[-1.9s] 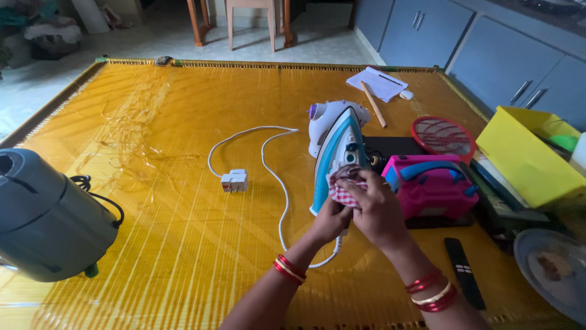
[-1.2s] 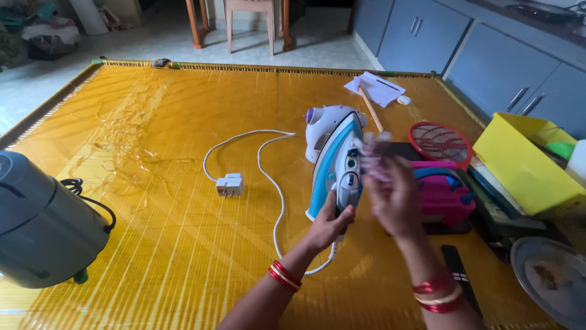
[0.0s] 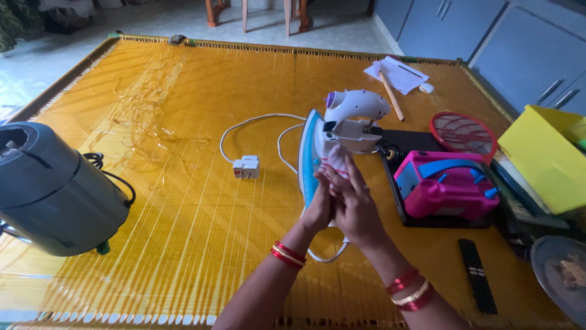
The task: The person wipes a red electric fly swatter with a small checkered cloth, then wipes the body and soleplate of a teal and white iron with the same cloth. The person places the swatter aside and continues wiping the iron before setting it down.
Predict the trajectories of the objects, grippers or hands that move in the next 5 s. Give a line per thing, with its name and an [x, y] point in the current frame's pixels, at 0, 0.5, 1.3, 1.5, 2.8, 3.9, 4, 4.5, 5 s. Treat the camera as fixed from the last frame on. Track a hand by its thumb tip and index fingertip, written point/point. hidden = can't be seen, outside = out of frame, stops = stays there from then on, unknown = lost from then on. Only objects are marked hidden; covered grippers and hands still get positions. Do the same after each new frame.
left hand: [314, 176]/[348, 166] [360, 188]/[354, 179] [356, 207]/[343, 196] [355, 207]/[339, 198] [339, 193]/[333, 177] [327, 184]/[324, 159] [327, 184]/[322, 158] [324, 184]/[320, 158] [318, 179]/[316, 155]
right hand: [333, 193]/[327, 167] [364, 256]/[359, 235] [365, 187]/[356, 197] [368, 182]/[356, 189] [354, 154]/[364, 132] [322, 205]/[323, 185] [314, 203]/[319, 179] [319, 208]/[318, 194] [383, 154]/[380, 142]

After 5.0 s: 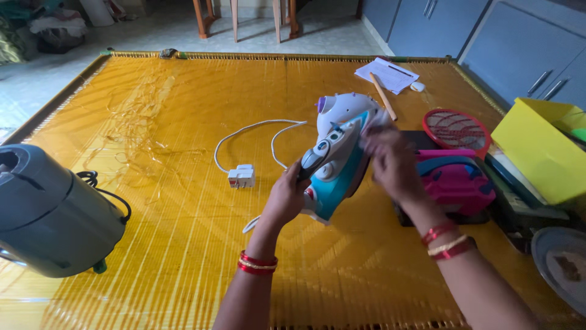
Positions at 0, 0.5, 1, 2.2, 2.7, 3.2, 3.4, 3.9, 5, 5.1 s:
left hand: [309, 182]/[306, 157] [306, 182]/[301, 158] [306, 187]/[300, 163] [311, 207]/[312, 185] [332, 205]/[333, 186] [359, 220]/[351, 197] [360, 217]/[352, 202] [366, 219]/[351, 210] [358, 209]/[341, 204] [356, 204]/[338, 200]
right hand: [374, 152]/[369, 141] [338, 177]/[341, 160] [332, 228]/[321, 218] [324, 192]/[316, 178] [333, 136]/[332, 124] [360, 158]/[363, 150] [343, 184]/[339, 177] [397, 142]/[402, 135] [389, 139]/[383, 126] [392, 132]/[387, 120]

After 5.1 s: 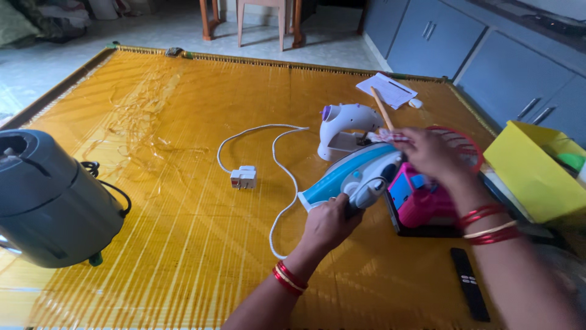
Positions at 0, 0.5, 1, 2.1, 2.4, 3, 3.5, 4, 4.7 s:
left hand: [361, 211]/[344, 207] [330, 183]/[322, 194] [322, 180]/[324, 195] [286, 174]/[326, 188] [307, 178]/[335, 190] [299, 176]/[329, 186] [334, 191]/[319, 188] [330, 191]/[309, 169] [327, 186]/[311, 174]
right hand: [398, 145]/[393, 133] [349, 157]/[357, 138] [362, 197]/[358, 186] [319, 230]/[312, 217] [337, 265]/[322, 256] [315, 234]/[314, 211] [366, 218]/[367, 216] [344, 186]/[325, 181] [345, 212]/[338, 214]

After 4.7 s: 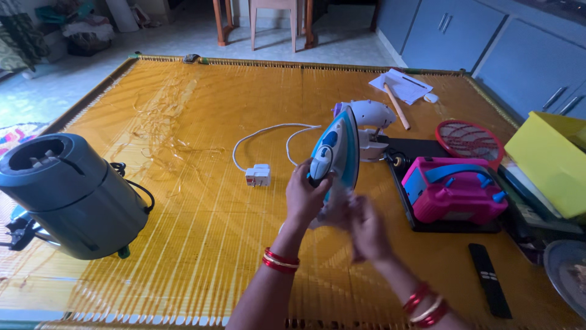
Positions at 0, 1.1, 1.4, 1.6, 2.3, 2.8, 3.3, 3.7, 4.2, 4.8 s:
left hand: [332, 175]/[317, 164] [306, 179]/[303, 165] [306, 180]/[305, 167] [306, 180]/[304, 169] [307, 186]/[308, 170] [301, 187]/[304, 172] [311, 192]/[311, 175] [311, 186]/[304, 169] [308, 184]/[298, 167] [310, 184]/[306, 171]
right hand: [350, 200]/[343, 202] [352, 227]/[344, 217] [334, 129]/[340, 108] [322, 143]/[336, 116] [345, 137]/[351, 116] [352, 185]/[339, 189] [366, 132]/[353, 132] [350, 172]/[359, 182] [333, 127]/[327, 136] [345, 181]/[333, 187]

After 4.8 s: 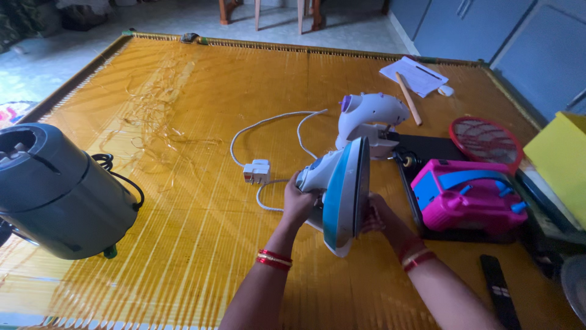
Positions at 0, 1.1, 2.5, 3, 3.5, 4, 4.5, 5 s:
left hand: [319, 191]/[315, 175] [338, 190]/[323, 183] [338, 191]/[321, 188] [354, 198]/[336, 192] [371, 216]/[352, 193] [365, 224]/[355, 214] [378, 213]/[381, 205] [380, 207]/[378, 204]
right hand: [357, 188]/[344, 193] [372, 215]/[378, 195] [337, 220]/[325, 202] [403, 217]/[390, 202] [342, 191]/[336, 169] [396, 244]/[389, 228] [354, 242]/[365, 219] [350, 240]/[358, 223]

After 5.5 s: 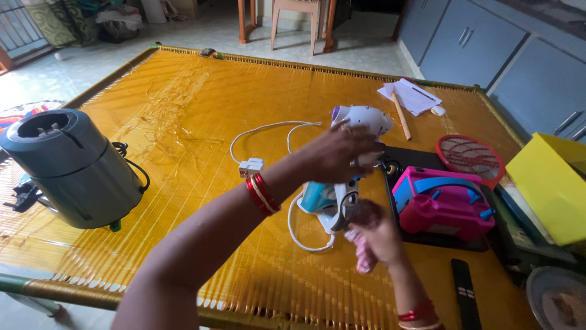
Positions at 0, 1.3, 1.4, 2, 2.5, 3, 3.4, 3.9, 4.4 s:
left hand: [368, 175]/[379, 151] [356, 133]/[353, 122] [354, 127]/[350, 116] [336, 115]/[331, 107] [341, 116]/[335, 109] [336, 108]/[331, 106] [323, 104]/[319, 101] [319, 104]/[312, 104] [325, 105]/[317, 105]
right hand: [351, 220]/[354, 211] [374, 195]/[378, 179] [352, 181]/[356, 165] [370, 191]/[372, 171] [328, 184]/[334, 177] [303, 159]/[309, 134] [313, 200]/[322, 177] [328, 181]/[336, 167] [371, 216]/[357, 213]

